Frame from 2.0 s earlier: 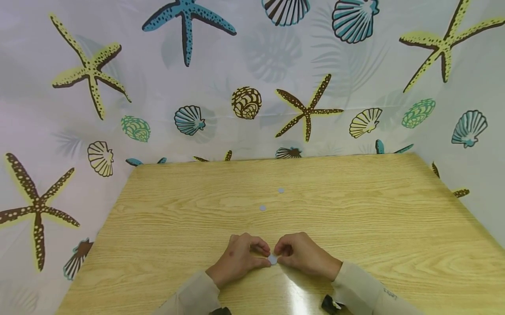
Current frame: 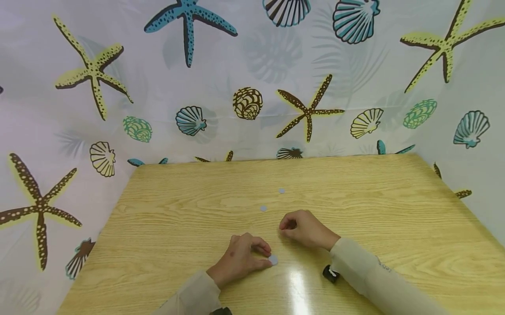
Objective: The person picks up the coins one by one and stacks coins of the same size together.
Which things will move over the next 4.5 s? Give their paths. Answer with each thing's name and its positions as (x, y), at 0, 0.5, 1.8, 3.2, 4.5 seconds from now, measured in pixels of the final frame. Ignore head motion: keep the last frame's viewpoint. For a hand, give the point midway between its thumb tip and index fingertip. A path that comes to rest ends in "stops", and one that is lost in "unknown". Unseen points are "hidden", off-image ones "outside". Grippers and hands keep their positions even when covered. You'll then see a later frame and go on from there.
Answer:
small silver coin: (264, 208) (264, 208) (264, 209) (287, 230) (296, 257)
right hand: (282, 229) (277, 211) (263, 207) (287, 224) (295, 250)

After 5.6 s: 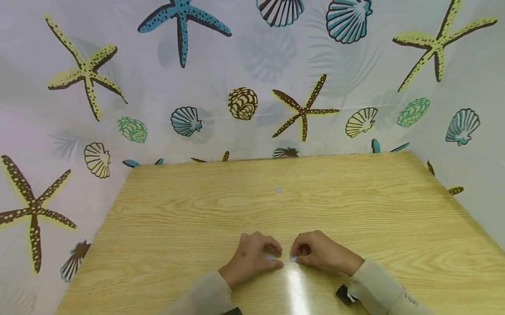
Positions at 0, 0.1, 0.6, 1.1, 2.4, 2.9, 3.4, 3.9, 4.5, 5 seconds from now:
small silver coin: (279, 190) (279, 190) (279, 190) (279, 190) (279, 190) (279, 190) (280, 191) (287, 196) (299, 209) (301, 226)
right hand: (293, 254) (293, 254) (294, 253) (293, 252) (286, 194) (277, 189) (279, 190) (286, 192) (297, 204) (301, 221)

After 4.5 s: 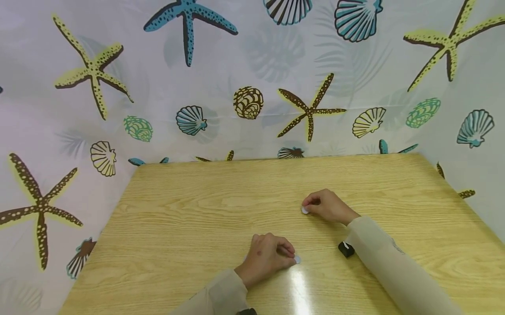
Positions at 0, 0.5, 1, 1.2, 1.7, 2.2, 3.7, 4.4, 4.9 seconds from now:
small silver coin: (305, 210) (307, 228) (306, 240) (304, 245) (300, 255) (298, 257) stops
right hand: (302, 205) (306, 223) (304, 234) (303, 239) (300, 247) (299, 249) (298, 254) stops

